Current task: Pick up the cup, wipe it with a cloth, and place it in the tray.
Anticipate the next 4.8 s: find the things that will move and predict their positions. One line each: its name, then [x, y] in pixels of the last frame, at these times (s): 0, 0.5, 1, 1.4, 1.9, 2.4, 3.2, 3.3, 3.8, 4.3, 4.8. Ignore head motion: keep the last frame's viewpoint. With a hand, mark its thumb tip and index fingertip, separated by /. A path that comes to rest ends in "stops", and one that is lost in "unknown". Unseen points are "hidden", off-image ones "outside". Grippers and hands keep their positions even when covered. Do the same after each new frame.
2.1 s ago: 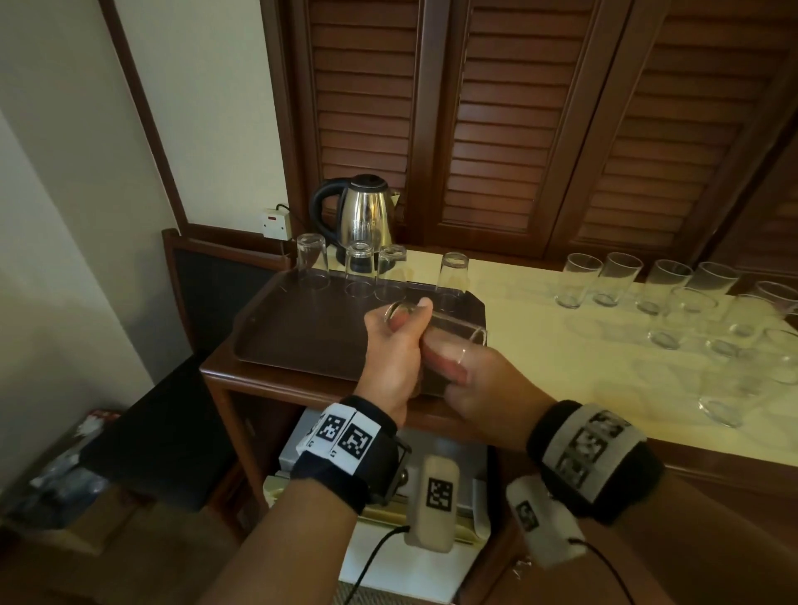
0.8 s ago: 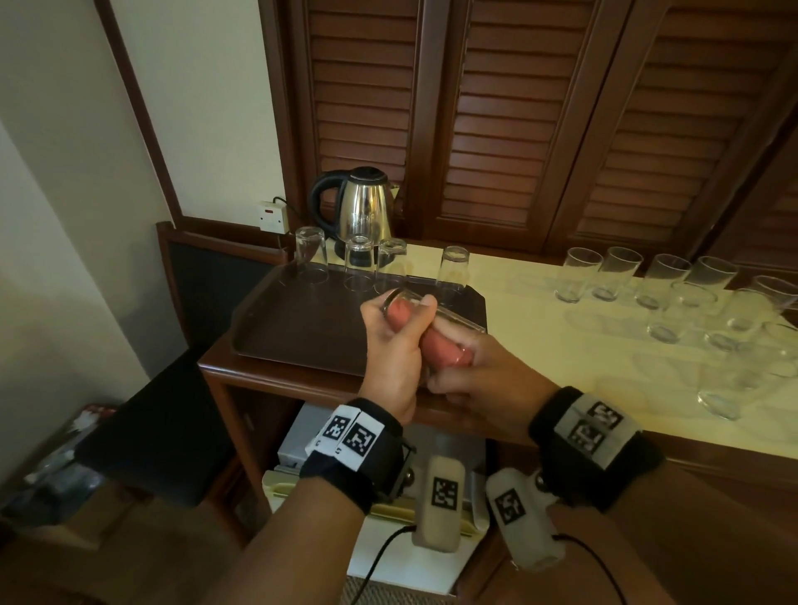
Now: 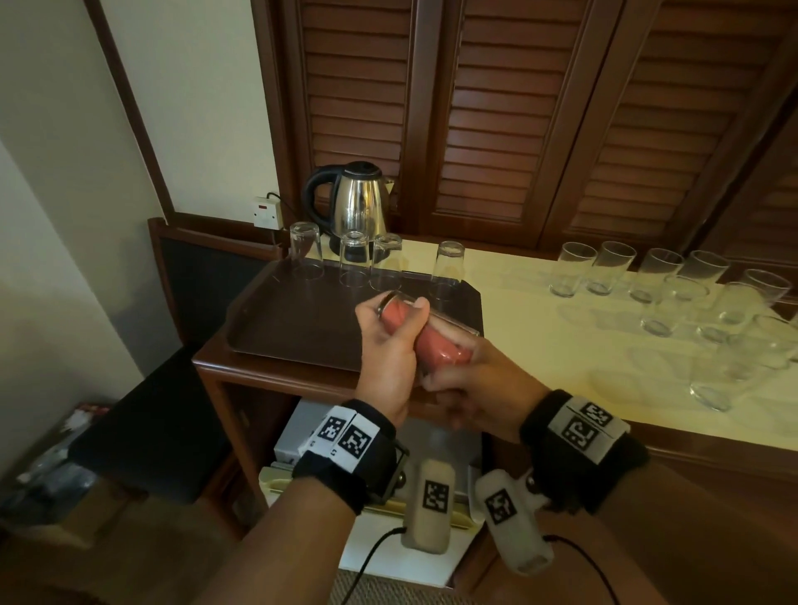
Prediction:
clear drinking glass: [431, 331] [426, 334] [428, 324] [430, 319] [431, 314] [426, 330] [428, 323] [429, 319] [425, 321] [428, 317] [432, 314]
red cloth: [430, 341] [431, 359] [430, 349] [430, 337] [432, 333] [430, 362] [428, 339] [430, 334] [431, 354] [428, 331] [436, 330]
left hand: [423, 303]/[401, 302] [419, 297]/[396, 302] [419, 292]/[405, 289] [424, 291]/[406, 286] [419, 283]/[399, 284] [418, 297]/[402, 291] [419, 293]/[403, 292] [417, 286]/[402, 288] [416, 285]/[401, 285] [420, 289]/[399, 284] [424, 284]/[402, 282]
right hand: [423, 386]/[397, 331] [405, 388]/[383, 338] [423, 373]/[388, 315] [421, 377]/[395, 312] [431, 369]/[395, 304] [402, 386]/[383, 326] [419, 380]/[394, 307] [428, 371]/[401, 299] [430, 365]/[390, 317] [418, 374]/[394, 300] [432, 364]/[398, 309]

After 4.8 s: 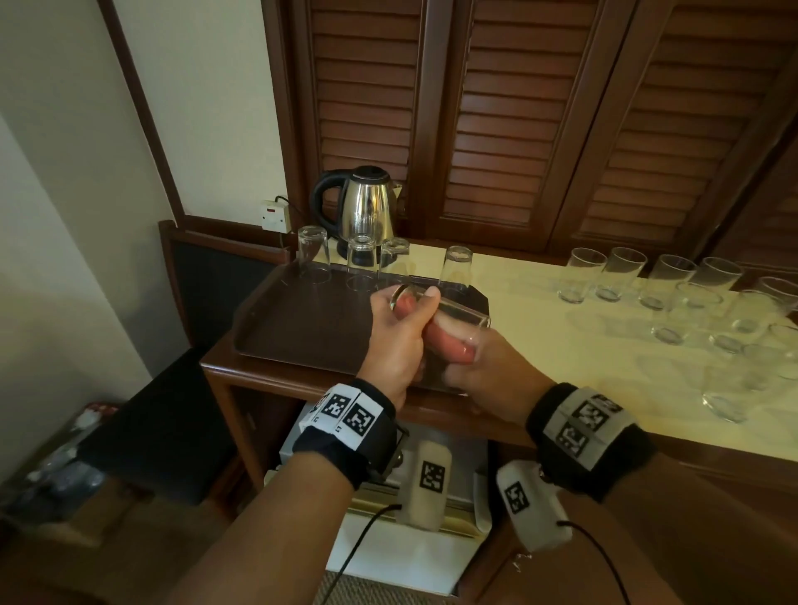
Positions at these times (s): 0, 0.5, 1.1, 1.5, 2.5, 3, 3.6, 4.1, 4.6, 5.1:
clear drinking glass: [440, 321] [433, 327] hidden hidden [307, 268] stops
clear drinking glass: [742, 383] [742, 383] [742, 383] [742, 383] [742, 383] [716, 367] [686, 349] [607, 342] [552, 305] [582, 302]
red cloth: [444, 337] [436, 347] hidden hidden hidden hidden outside [627, 307] [597, 302] [629, 290]
left hand: [432, 290]/[410, 288] [427, 297]/[432, 325] unknown

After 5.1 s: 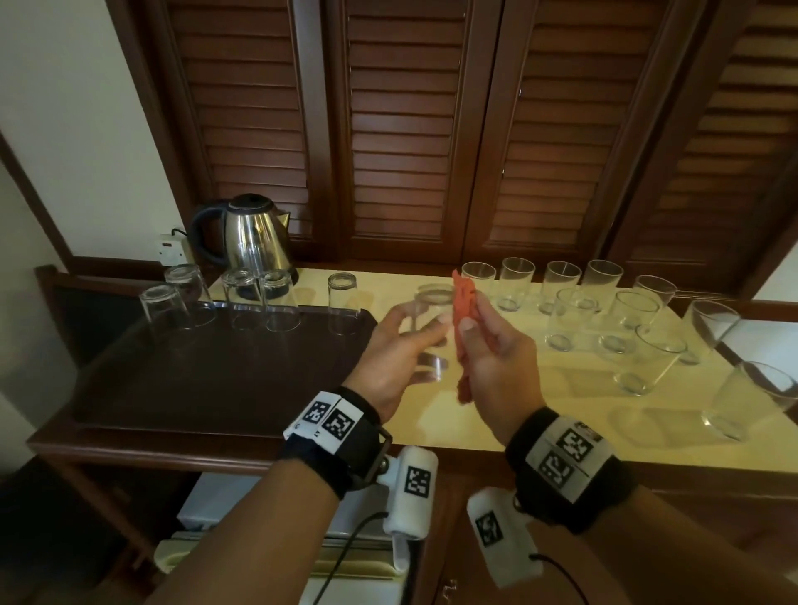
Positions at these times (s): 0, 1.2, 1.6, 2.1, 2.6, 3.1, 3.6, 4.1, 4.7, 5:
clear drinking glass: [431, 332] [483, 339] [542, 339] [577, 352] [555, 346] [517, 333] [476, 322] [459, 319] [481, 328] [477, 336]
red cloth: [464, 318] [513, 330] [584, 326] [626, 330] [594, 322] [550, 307] [505, 307] [488, 314] [512, 304] [508, 309]
left hand: [443, 305]/[436, 307] [487, 304]/[504, 319] [563, 314]/[546, 318] [596, 322]/[579, 331] [569, 312]/[558, 325] [519, 299]/[521, 312] [475, 287]/[491, 299] [463, 280]/[481, 299] [481, 297]/[486, 312] [482, 307]/[477, 322]
right hand: [463, 320]/[464, 284] [519, 332]/[521, 290] [585, 326]/[585, 288] [627, 327]/[627, 290] [596, 317]/[593, 283] [551, 304]/[552, 271] [512, 303]/[520, 264] [495, 315]/[502, 275] [511, 300]/[517, 265] [507, 305]/[506, 272]

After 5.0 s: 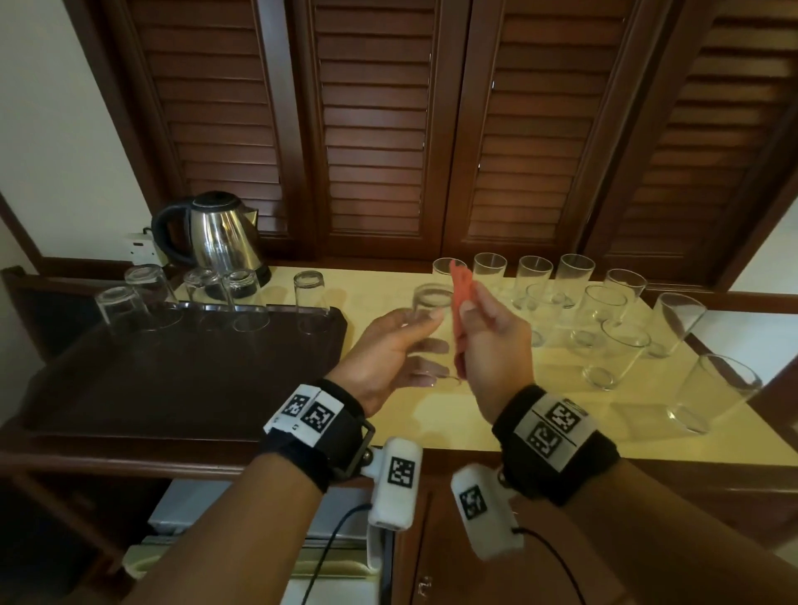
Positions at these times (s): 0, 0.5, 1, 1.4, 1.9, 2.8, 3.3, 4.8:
clear drinking glass: [433, 334] [429, 337] [420, 336] [404, 325] [399, 321] [414, 333] [400, 316] [414, 314]
red cloth: [461, 307] [456, 315] [442, 321] [433, 318] [432, 316] [443, 320] [429, 312] [447, 309]
left hand: [435, 305]/[434, 320] [427, 301]/[436, 316] [419, 303]/[433, 313] [421, 286]/[436, 303] [418, 290]/[421, 296] [412, 295]/[429, 307] [399, 281]/[424, 292] [434, 283]/[439, 299]
right hand: [460, 303]/[458, 269] [456, 310]/[460, 275] [445, 315]/[447, 277] [440, 314]/[442, 273] [436, 314]/[438, 274] [449, 312]/[448, 279] [433, 307]/[437, 270] [453, 308]/[459, 267]

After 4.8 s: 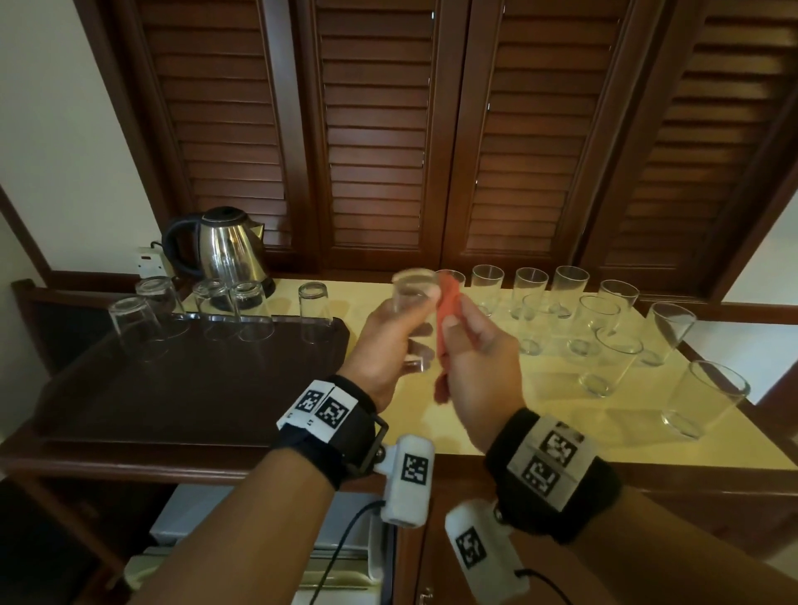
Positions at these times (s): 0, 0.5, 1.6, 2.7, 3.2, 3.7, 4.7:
clear drinking glass: [415, 321] [426, 336] [399, 329] [397, 326] [409, 327] [416, 350] [408, 351]
red cloth: [446, 316] [456, 313] [428, 320] [428, 328] [439, 320] [415, 310] [421, 322]
left hand: [433, 291]/[439, 306] [437, 307]/[437, 319] [408, 296]/[423, 310] [405, 291]/[421, 307] [416, 298]/[425, 308] [441, 370]/[415, 326] [423, 366]/[396, 318]
right hand: [452, 314]/[457, 276] [458, 311]/[456, 280] [436, 313]/[438, 278] [437, 320]/[445, 284] [447, 312]/[446, 280] [442, 318]/[415, 299] [445, 332]/[418, 316]

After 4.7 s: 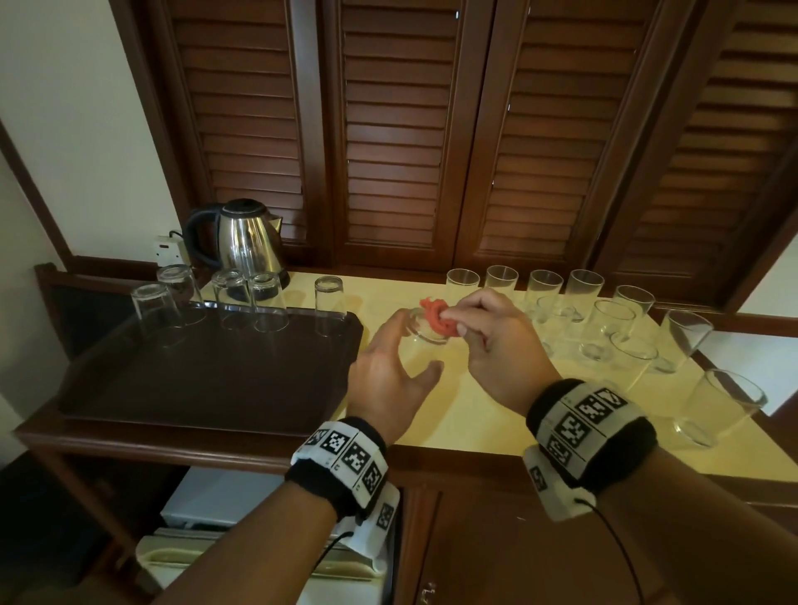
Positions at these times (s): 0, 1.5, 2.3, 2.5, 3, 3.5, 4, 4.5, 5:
red cloth: [439, 318] [426, 311] [412, 324] [426, 315] [443, 317] [446, 327] [446, 332] [434, 325] [426, 325]
left hand: [439, 362]/[414, 313] [442, 353]/[421, 302] [433, 363]/[408, 312] [442, 366]/[418, 312] [449, 364]/[426, 313] [448, 371]/[427, 320] [451, 368]/[431, 319] [446, 360]/[426, 309] [446, 364]/[423, 314]
right hand: [463, 329]/[437, 312] [455, 319]/[430, 307] [438, 330]/[411, 321] [449, 323]/[423, 311] [464, 326]/[440, 314] [469, 336]/[443, 325] [472, 335]/[445, 327] [458, 330]/[433, 322] [452, 332]/[426, 324]

